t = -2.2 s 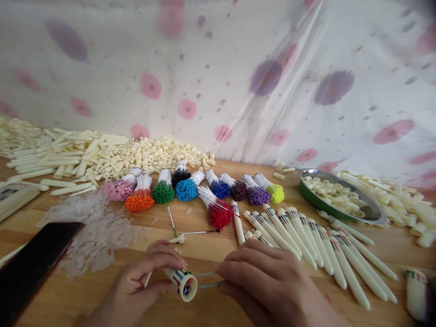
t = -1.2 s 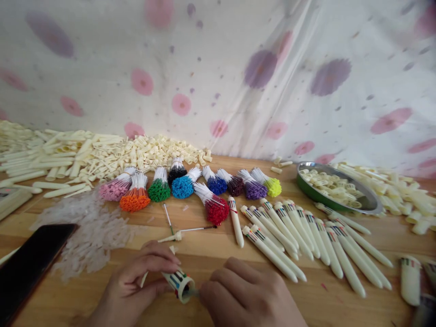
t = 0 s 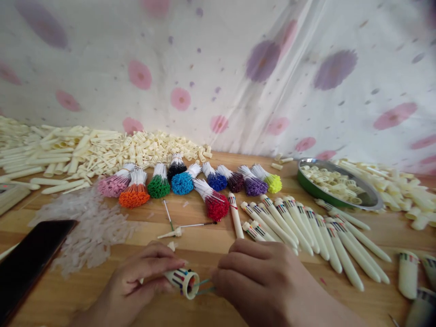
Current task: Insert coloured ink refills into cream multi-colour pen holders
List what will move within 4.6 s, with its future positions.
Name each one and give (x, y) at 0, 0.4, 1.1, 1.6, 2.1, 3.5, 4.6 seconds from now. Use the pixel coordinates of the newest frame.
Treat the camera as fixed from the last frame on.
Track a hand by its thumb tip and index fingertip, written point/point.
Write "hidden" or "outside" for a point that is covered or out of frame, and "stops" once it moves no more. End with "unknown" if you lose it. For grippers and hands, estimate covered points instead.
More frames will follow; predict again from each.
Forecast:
cream multi-colour pen barrel: (177, 278) (178, 278) (178, 272) (181, 288) (181, 294) (175, 284) (173, 280)
teal metal tweezers: (211, 286) (206, 285) (206, 266) (206, 292) (204, 298) (205, 281) (208, 285)
left hand: (174, 278)/(185, 264) (176, 279)/(187, 266) (178, 273)/(193, 267) (176, 286)/(191, 276) (175, 294)/(195, 281) (172, 289)/(183, 274) (173, 281)/(185, 270)
right hand: (223, 275)/(218, 295) (216, 279)/(219, 299) (217, 263)/(204, 272) (217, 283)/(209, 294) (214, 305)/(209, 307) (226, 285)/(209, 282) (215, 280)/(213, 297)

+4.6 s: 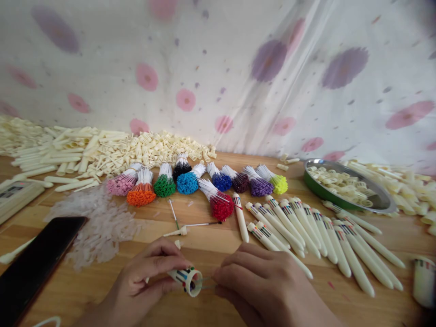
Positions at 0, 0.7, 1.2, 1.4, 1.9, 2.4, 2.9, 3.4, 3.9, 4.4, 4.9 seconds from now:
cream multi-colour pen barrel: (180, 276) (184, 283) (175, 266) (176, 267) (178, 267) (182, 277) (185, 285) (187, 285) (184, 284) (181, 281) (170, 255)
teal metal tweezers: (214, 282) (211, 289) (211, 273) (210, 271) (210, 275) (220, 272) (217, 288) (215, 288) (201, 278) (206, 268) (212, 239)
left hand: (180, 277)/(191, 267) (181, 284)/(194, 269) (168, 263)/(182, 260) (170, 263)/(185, 259) (179, 268)/(188, 259) (175, 279)/(193, 263) (176, 283)/(198, 269) (178, 285)/(197, 266) (189, 280)/(204, 274) (187, 280)/(197, 265) (174, 245)/(181, 234)
right hand: (221, 278)/(219, 294) (224, 279)/(215, 295) (215, 270)/(210, 281) (214, 271)/(210, 282) (225, 269)/(215, 290) (231, 267)/(222, 286) (219, 279)/(219, 293) (222, 282)/(224, 299) (225, 280)/(216, 284) (223, 262)/(215, 271) (218, 237)/(218, 240)

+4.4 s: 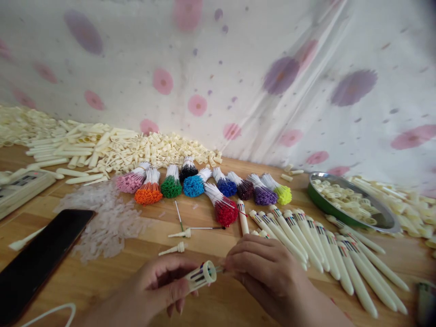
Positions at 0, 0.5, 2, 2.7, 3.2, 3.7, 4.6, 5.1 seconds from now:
cream multi-colour pen barrel: (189, 282) (177, 255) (174, 248) (179, 256) (171, 253) (176, 254) (182, 260) (180, 252)
teal metal tweezers: (223, 269) (218, 243) (229, 254) (229, 254) (229, 254) (229, 254) (229, 254) (217, 244)
yellow-tipped ink refill: hidden hidden hidden (234, 235) hidden hidden (203, 268) (201, 258)
left hand: (195, 281)/(204, 267) (182, 245)/(188, 235) (177, 235)/(181, 229) (181, 258)/(186, 249) (178, 249)/(171, 247) (178, 251)/(173, 249) (179, 259)/(185, 257) (181, 256)/(188, 244)
right hand: (232, 266)/(224, 274) (221, 242)/(222, 244) (299, 198)/(291, 204) (265, 241)/(257, 244) unknown

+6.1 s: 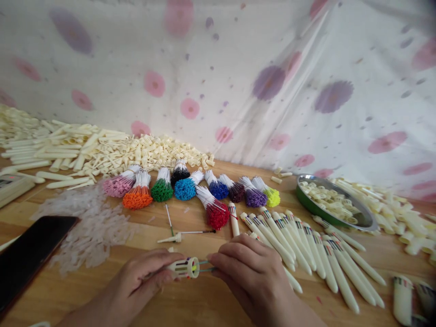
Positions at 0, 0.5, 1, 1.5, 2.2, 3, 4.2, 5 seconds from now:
cream multi-colour pen barrel: (174, 269) (175, 269) (177, 269) (171, 265) (154, 234) (109, 206) (153, 248) (155, 250)
teal metal tweezers: (212, 266) (209, 265) (204, 266) (204, 264) (209, 245) hidden (208, 244) (208, 244)
cream pen cap with stem: (139, 299) (139, 299) (139, 299) (139, 299) (139, 299) (145, 256) (162, 215) (163, 219)
left hand: (172, 269)/(188, 256) (173, 268)/(189, 255) (175, 270)/(190, 256) (174, 268)/(181, 252) (160, 233)/(163, 221) (118, 203)/(119, 199) (151, 249)/(164, 240) (157, 252)/(168, 240)
right hand: (216, 266)/(207, 261) (221, 261)/(208, 265) (215, 262)/(203, 269) (220, 267)/(205, 262) (207, 243)/(211, 247) (182, 265)/(179, 254) (191, 245)/(185, 255) (191, 248)/(185, 261)

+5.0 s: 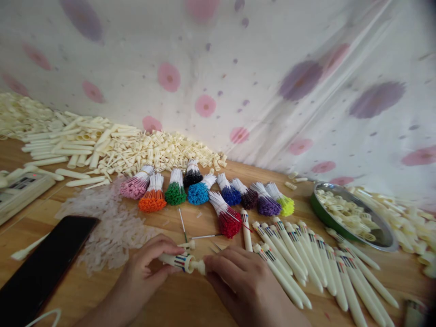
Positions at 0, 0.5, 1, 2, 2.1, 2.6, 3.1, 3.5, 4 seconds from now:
cream multi-colour pen barrel: (173, 261) (174, 265) (173, 265) (176, 266) (176, 266) (174, 266) (176, 268) (177, 270) (176, 266)
cream pen cap with stem: (198, 265) (196, 270) (198, 269) (202, 273) (202, 273) (200, 270) (202, 288) (198, 285) (198, 269)
left hand: (174, 262)/(185, 252) (175, 266)/(188, 255) (178, 267)/(187, 255) (175, 270)/(188, 260) (176, 268)/(187, 259) (174, 267)/(183, 265) (176, 268)/(181, 265) (180, 268)/(185, 266) (176, 265)/(187, 259)
right hand: (211, 268)/(206, 280) (207, 271)/(202, 280) (211, 271)/(204, 275) (216, 277)/(210, 284) (216, 279)/(210, 286) (207, 276)/(206, 276) (219, 298)/(211, 302) (212, 293)/(202, 298) (200, 265)/(205, 279)

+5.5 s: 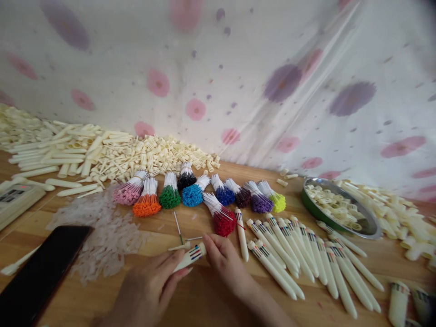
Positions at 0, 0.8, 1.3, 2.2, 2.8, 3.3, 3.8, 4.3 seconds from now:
cream multi-colour pen barrel: (185, 261) (185, 264) (180, 279) (189, 288) (188, 284) (188, 284) (185, 280) (185, 276)
cream pen cap with stem: (202, 248) (197, 239) (188, 235) (201, 251) (195, 237) (192, 238) (189, 239) (189, 243)
left hand: (184, 272)/(195, 253) (192, 270)/(188, 275) (193, 273)/(190, 272) (198, 284)/(198, 279) (202, 276)/(199, 260) (198, 278)/(199, 271) (196, 274)/(195, 261) (196, 275)/(195, 254)
right hand: (201, 233)/(207, 256) (213, 224)/(211, 247) (185, 255)/(181, 249) (206, 234)/(190, 240) (198, 254)/(192, 230) (199, 252)/(190, 224) (193, 267)/(186, 227) (192, 275)/(181, 236)

